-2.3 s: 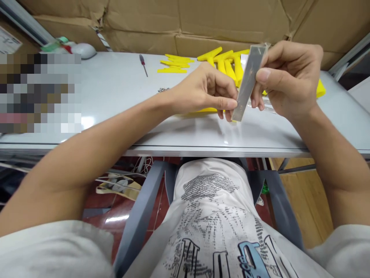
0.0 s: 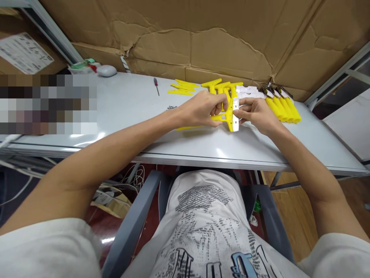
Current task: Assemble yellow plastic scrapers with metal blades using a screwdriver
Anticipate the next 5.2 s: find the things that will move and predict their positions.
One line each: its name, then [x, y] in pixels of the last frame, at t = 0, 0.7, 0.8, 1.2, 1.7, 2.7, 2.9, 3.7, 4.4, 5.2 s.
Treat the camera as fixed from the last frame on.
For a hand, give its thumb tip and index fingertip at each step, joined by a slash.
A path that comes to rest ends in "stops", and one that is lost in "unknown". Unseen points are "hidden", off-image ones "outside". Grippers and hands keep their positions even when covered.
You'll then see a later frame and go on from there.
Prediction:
metal scraper blade: [236, 114] [239, 107] [239, 106] [241, 104] [238, 101] [242, 105] [240, 110] [236, 118] [234, 119] [233, 121]
yellow plastic scraper handle: [209, 120] [213, 113] [213, 112] [215, 114] [216, 116] [211, 121] [213, 123] [208, 129] [207, 131] [206, 133]
left hand: [215, 123]/[221, 113] [214, 117]/[219, 109] [215, 117]/[219, 109] [218, 117]/[219, 110] [218, 113]/[221, 111] [225, 115]/[223, 112] [206, 96]/[202, 94] unknown
right hand: [224, 115]/[235, 107] [226, 102]/[240, 109] [227, 99]/[242, 110] [233, 93]/[251, 109] [235, 96]/[246, 110] [229, 92]/[236, 104] [227, 96]/[236, 107] [227, 110]/[230, 115] [225, 112]/[228, 116] [223, 112]/[226, 117]

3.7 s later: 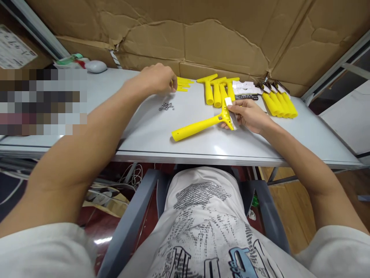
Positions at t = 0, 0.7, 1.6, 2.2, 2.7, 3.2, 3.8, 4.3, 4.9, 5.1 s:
metal scraper blade: [232, 114] [231, 115] [230, 117] [231, 119] [232, 121] [231, 120] [236, 106] [236, 103] [234, 98] [234, 98]
yellow plastic scraper handle: [203, 125] [203, 127] [202, 130] [202, 130] [201, 131] [200, 133] [204, 119] [207, 113] [206, 108] [206, 108]
yellow plastic clamp plate: hidden hidden [224, 95] [224, 108] [224, 108] [226, 114] [229, 105] [230, 103] [228, 98] [228, 98]

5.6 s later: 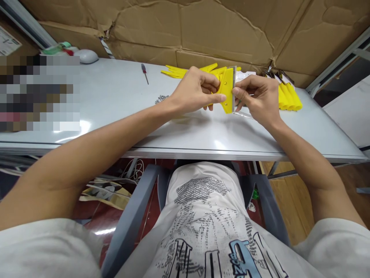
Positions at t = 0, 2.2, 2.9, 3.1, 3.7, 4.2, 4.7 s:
metal scraper blade: [234, 89] [170, 55] [168, 63] [172, 65] [226, 81] [223, 92] [226, 94]
yellow plastic scraper handle: [205, 100] [150, 70] [154, 72] [155, 79] [200, 92] [198, 99] [201, 101]
yellow plastic clamp plate: [227, 90] [164, 54] [165, 64] [168, 67] [221, 79] [217, 92] [220, 95]
left hand: [235, 102]/[219, 98] [178, 55]/[164, 61] [201, 65]/[189, 73] [186, 62]/[172, 76] [232, 82]/[216, 94] [225, 98]/[210, 103] [226, 102]/[216, 105]

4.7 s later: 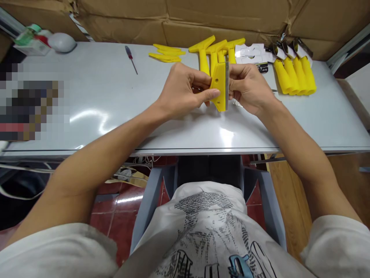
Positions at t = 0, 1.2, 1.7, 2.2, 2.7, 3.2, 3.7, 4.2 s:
metal scraper blade: [227, 86] [173, 39] [198, 59] [214, 71] [213, 68] [218, 92] [220, 106] [220, 109]
yellow plastic scraper handle: [198, 96] [150, 75] [171, 98] [183, 112] [180, 109] [176, 95] [182, 97] [178, 98]
yellow plastic clamp plate: [219, 87] [168, 43] [193, 64] [208, 80] [206, 77] [208, 86] [217, 106] [215, 109]
green and yellow screwdriver: [247, 88] [247, 88] [247, 88] [247, 88] [247, 88] [247, 88] [247, 88] [251, 51]
small metal screw: hidden hidden [200, 84] [205, 83] [205, 83] [208, 92] [212, 101] [214, 108]
left hand: [226, 97]/[216, 99] [185, 30]/[163, 46] [203, 69]/[183, 65] [226, 95]/[201, 85] [225, 90]/[199, 86] [209, 91]/[199, 91] [213, 106]/[207, 111] [213, 115]/[206, 114]
right hand: [206, 82]/[225, 84] [183, 95]/[181, 102] [200, 84]/[196, 91] [208, 78]/[204, 81] [205, 78]/[207, 81] [205, 82]/[211, 82] [255, 94]/[241, 83] [234, 60]/[260, 5]

